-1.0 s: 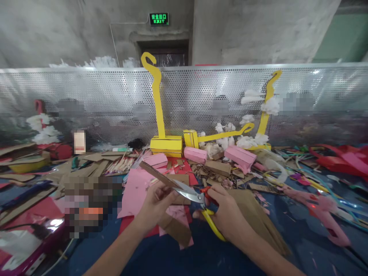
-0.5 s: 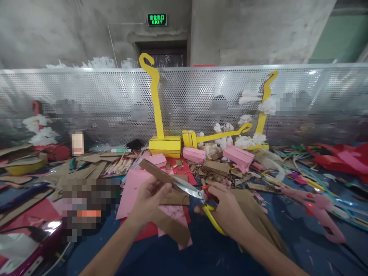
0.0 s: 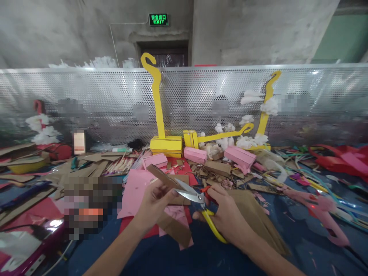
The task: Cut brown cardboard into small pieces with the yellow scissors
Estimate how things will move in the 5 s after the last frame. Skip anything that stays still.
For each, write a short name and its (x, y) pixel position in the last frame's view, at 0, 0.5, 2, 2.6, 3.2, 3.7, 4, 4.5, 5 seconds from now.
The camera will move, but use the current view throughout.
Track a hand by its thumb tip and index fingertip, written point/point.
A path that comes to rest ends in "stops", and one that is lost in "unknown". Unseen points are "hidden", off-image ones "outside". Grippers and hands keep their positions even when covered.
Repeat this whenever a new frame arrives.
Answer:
brown cardboard strip: (167, 180) (167, 181) (168, 181) (168, 182) (170, 186) (172, 188) (171, 188) (174, 187) (175, 191)
left hand: (177, 189)/(179, 182) (179, 189)/(180, 182) (182, 195)/(182, 183) (180, 194)/(181, 183) (182, 197)/(182, 191) (186, 201)/(189, 196) (185, 201)/(186, 196) (174, 188)/(176, 184) (178, 192)/(179, 189)

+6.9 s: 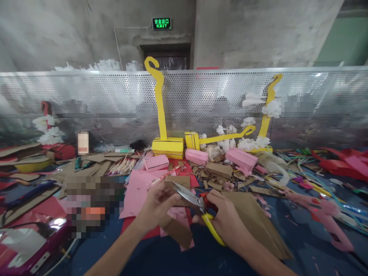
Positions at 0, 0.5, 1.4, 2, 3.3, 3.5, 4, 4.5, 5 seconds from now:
yellow-handled scissors: (202, 208) (202, 209) (200, 206) (201, 205) (210, 190) (209, 190) (199, 207) stops
brown cardboard strip: (178, 192) (177, 196) (178, 198) (178, 199) (167, 185) (171, 177) (165, 174) (161, 172) (160, 172)
left hand: (182, 195)/(183, 190) (185, 200)/(186, 196) (186, 201)/(188, 197) (187, 201)/(188, 194) (176, 188)/(176, 180) (175, 184)/(174, 191) (172, 181)/(173, 178) (167, 181)/(172, 176) (168, 182)/(172, 177)
right hand: (193, 215)/(207, 213) (193, 215)/(208, 214) (192, 218)/(202, 208) (195, 215)/(205, 206) (204, 195)/(213, 194) (204, 198)/(212, 195) (197, 218)/(205, 214) (200, 217)/(205, 209) (199, 220)/(208, 215)

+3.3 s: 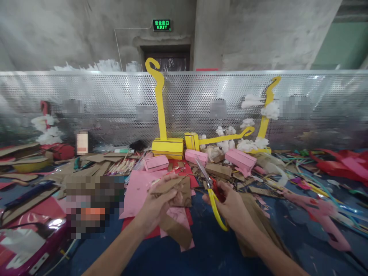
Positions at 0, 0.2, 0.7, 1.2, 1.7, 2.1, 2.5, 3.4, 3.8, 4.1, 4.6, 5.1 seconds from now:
yellow-handled scissors: (210, 190) (209, 191) (199, 207) (198, 206) (197, 207) (198, 205) (198, 207) (199, 204) (200, 206) (203, 205) (200, 205) (204, 206)
brown cardboard strip: (167, 186) (171, 178) (166, 174) (161, 172) (161, 172) (161, 171) (167, 176) (167, 175) (170, 177) (171, 180) (173, 183) (175, 187)
left hand: (177, 189)/(177, 180) (175, 184)/(175, 191) (173, 182)/(174, 178) (168, 181)/(172, 176) (168, 182)/(172, 177) (169, 182)/(173, 178) (174, 186)/(179, 182) (176, 188)/(180, 182) (178, 190)/(182, 186) (180, 190)/(183, 188) (180, 191)/(182, 183) (182, 194)/(183, 187)
right hand: (204, 195)/(213, 195) (204, 198)/(212, 196) (197, 219)/(205, 214) (200, 217)/(205, 210) (199, 220)/(208, 215) (197, 220)/(206, 212) (197, 219)/(204, 211) (195, 218)/(205, 205) (194, 214)/(207, 211) (196, 211)/(210, 213) (196, 215)/(206, 206) (197, 210)/(211, 212)

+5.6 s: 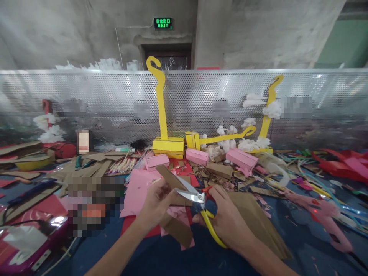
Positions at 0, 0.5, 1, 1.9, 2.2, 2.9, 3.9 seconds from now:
left hand: (179, 189)/(179, 183) (183, 193)/(183, 187) (182, 190)/(182, 184) (184, 193)/(184, 184) (182, 191)/(183, 183) (183, 192)/(184, 184) (186, 198)/(188, 190)
right hand: (197, 212)/(207, 204) (198, 208)/(212, 210) (198, 209)/(209, 205) (196, 209)/(212, 212) (198, 211)/(208, 205) (197, 209)/(213, 210) (195, 211)/(213, 212)

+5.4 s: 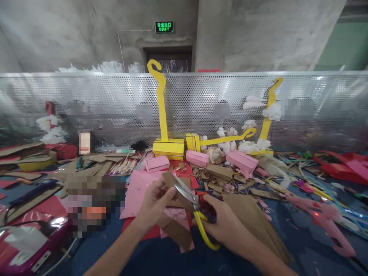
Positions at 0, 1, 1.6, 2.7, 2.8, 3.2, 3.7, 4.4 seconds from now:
brown cardboard strip: (176, 189) (173, 189) (176, 192) (176, 191) (176, 192) (177, 191) (178, 197) (178, 190)
left hand: (176, 189)/(179, 183) (172, 188)/(175, 185) (178, 196)/(180, 191) (179, 197)/(179, 196) (179, 196)/(179, 195) (178, 195)/(179, 193) (181, 201)/(182, 203) (178, 194)/(178, 190)
right hand: (196, 219)/(202, 215) (194, 225)/(200, 223) (200, 224)/(201, 220) (202, 220)/(200, 211) (202, 221)/(199, 211) (200, 222)/(201, 215) (196, 224)/(201, 211) (200, 221)/(201, 198)

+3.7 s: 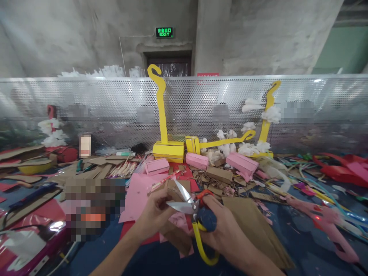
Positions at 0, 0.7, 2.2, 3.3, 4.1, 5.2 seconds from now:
yellow-handled scissors: (195, 213) (197, 206) (196, 211) (199, 214) (207, 204) (212, 192)
left hand: (180, 204)/(181, 206) (178, 197)/(177, 193) (179, 202)/(181, 199) (183, 208)/(187, 202) (180, 197)/(182, 191) (176, 190)/(178, 181)
right hand: (195, 228)/(200, 215) (200, 225)/(201, 201) (195, 228)/(199, 209) (201, 221)/(201, 211) (198, 208)/(207, 210) (204, 196)/(206, 195)

